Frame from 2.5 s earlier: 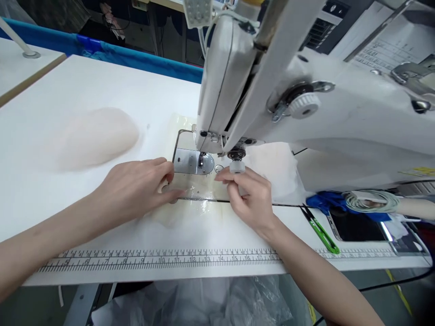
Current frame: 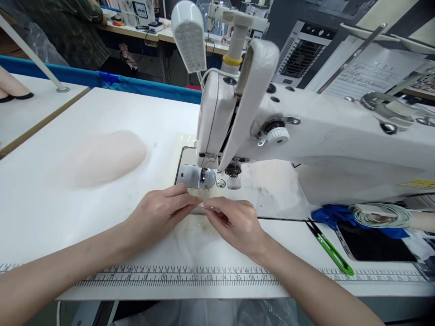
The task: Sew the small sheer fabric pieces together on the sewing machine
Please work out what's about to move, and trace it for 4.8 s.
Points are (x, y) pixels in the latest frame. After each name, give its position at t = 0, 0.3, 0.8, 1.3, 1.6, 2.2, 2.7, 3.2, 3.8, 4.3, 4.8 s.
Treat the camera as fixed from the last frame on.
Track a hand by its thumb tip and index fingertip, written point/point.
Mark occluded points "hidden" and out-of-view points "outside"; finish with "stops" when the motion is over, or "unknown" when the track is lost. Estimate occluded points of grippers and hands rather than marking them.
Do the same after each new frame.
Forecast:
small sheer pale pink fabric piece: (200, 208) (200, 208) (200, 212) (201, 211) (202, 234) (203, 200) (203, 193) (203, 190) (204, 191) (205, 191) (207, 192)
left hand: (194, 203)/(201, 202) (192, 201)/(196, 201) (190, 203)/(192, 208) (194, 203)/(198, 204) (201, 226)/(199, 235) (195, 206)/(200, 203) (198, 203)/(205, 193) (199, 201)/(203, 191) (200, 201)/(204, 190) (198, 199)/(205, 191) (200, 189)/(203, 192)
right hand: (210, 207)/(203, 209) (207, 208)/(201, 200) (209, 208)/(202, 205) (213, 211)/(207, 214) (209, 228)/(210, 235) (208, 192)/(206, 194) (209, 194)/(207, 183) (210, 190)/(209, 178) (210, 189)/(211, 182) (210, 196)/(210, 188) (217, 190)/(216, 189)

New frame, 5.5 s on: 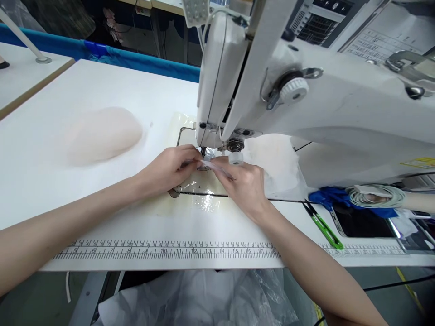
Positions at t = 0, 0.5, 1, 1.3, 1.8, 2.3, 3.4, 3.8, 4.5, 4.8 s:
small sheer pale pink fabric piece: (209, 167) (207, 169) (205, 176) (203, 171) (203, 167) (202, 166) stops
left hand: (198, 162)/(204, 167) (205, 166)/(202, 169) (198, 178)/(206, 174) (199, 186)/(206, 172) (199, 182)/(207, 166) (200, 185)/(209, 171) (200, 178)/(203, 164) stops
right hand: (212, 165)/(215, 170) (206, 165)/(210, 167) (210, 176)/(210, 180) (214, 176)/(209, 179) (214, 173)/(208, 171) (210, 176)/(205, 169) (211, 169)/(206, 163) (214, 168)/(206, 161) (217, 171)/(209, 169) (218, 170)/(211, 171)

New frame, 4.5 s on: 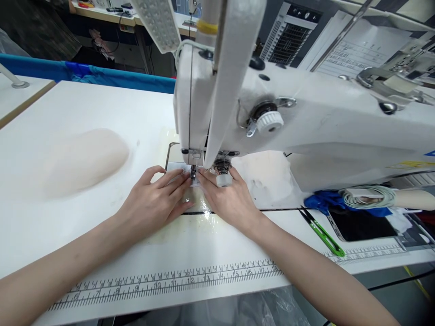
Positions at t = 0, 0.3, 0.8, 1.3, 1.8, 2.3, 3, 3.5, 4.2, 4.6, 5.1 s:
small sheer pale pink fabric piece: (193, 181) (193, 180) (193, 179) (193, 180) (197, 193) (192, 187) (187, 187) (186, 183) stops
left hand: (191, 197)/(193, 181) (191, 198)/(194, 182) (192, 197)/(195, 181) (191, 198)/(195, 183) (185, 202)/(183, 190) (188, 199)/(195, 188) (193, 207)/(195, 184) (194, 206)/(193, 183) (184, 199)/(189, 198) (189, 205)/(194, 194) (190, 211)/(195, 192)
right hand: (209, 186)/(202, 185) (210, 186)/(203, 187) (207, 186)/(202, 187) (200, 189)/(203, 185) (223, 182)/(207, 183) (214, 194)/(195, 197) (213, 189)/(197, 183) (214, 190)/(197, 182) (212, 187)/(198, 186) (205, 190)/(199, 192) (209, 192)/(198, 190)

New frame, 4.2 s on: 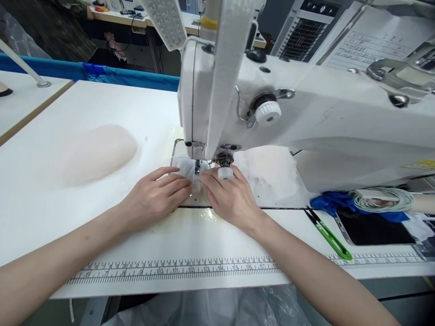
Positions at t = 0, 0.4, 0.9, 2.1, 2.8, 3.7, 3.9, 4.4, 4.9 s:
small sheer pale pink fabric piece: (190, 176) (191, 176) (191, 176) (191, 173) (190, 172) (193, 172) (192, 170) (156, 198) (106, 210)
left hand: (187, 193)/(192, 192) (191, 198)/(197, 188) (192, 204)/(198, 187) (190, 200)/(197, 184) (190, 199)/(194, 183) (188, 185)/(191, 168) (179, 177)/(185, 167) (147, 181)/(146, 196) (60, 204)/(66, 209)
right hand: (215, 182)/(201, 181) (208, 184)/(202, 187) (212, 187)/(201, 185) (215, 185)/(201, 183) (214, 182)/(203, 183) (221, 180)/(207, 182) (221, 180)/(206, 180) (181, 184)/(164, 182) (64, 216)/(99, 203)

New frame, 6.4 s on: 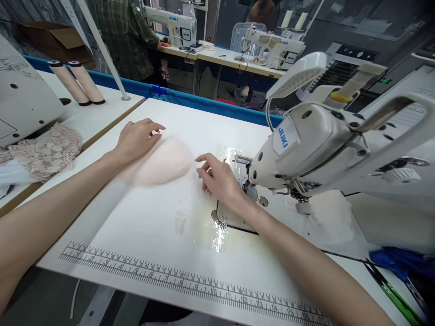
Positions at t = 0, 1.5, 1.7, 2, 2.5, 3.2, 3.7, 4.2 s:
small sheer pale pink fabric piece: (160, 158) (167, 162) (167, 162) (168, 163) (167, 159) (49, 131) (241, 236) (236, 236)
left hand: (161, 133)/(164, 131) (323, 267)/(328, 256) (282, 239)/(289, 240) (182, 178)/(189, 167) (188, 167)/(189, 163) (27, 68)/(13, 65) (269, 229)/(255, 230) (251, 218)/(243, 228)
right hand: (201, 170)/(195, 165) (355, 245)/(334, 222) (364, 253)/(342, 235) (341, 269)/(316, 253) (332, 274)/(311, 261) (325, 275)/(306, 260) (268, 270)/(256, 228) (264, 234)/(260, 234)

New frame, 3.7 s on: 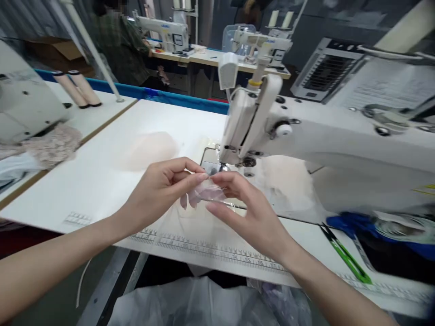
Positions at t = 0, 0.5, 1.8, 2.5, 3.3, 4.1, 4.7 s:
small sheer pale pink fabric piece: (203, 195) (205, 201) (210, 203) (210, 209) (203, 212) (198, 210) (203, 211)
green thread snips: (349, 258) (349, 258) (349, 258) (349, 258) (349, 258) (341, 246) (249, 215)
left hand: (208, 176)/(204, 182) (210, 181)/(207, 191) (205, 200)/(210, 197) (199, 213)/(208, 204) (211, 199)/(212, 205) (209, 201)/(206, 204) (212, 200)/(212, 208)
right hand: (206, 202)/(208, 183) (216, 190)/(219, 194) (218, 185)/(226, 197) (218, 188)/(224, 199) (216, 195)/(217, 195) (334, 243)/(321, 226) (260, 220)/(245, 203)

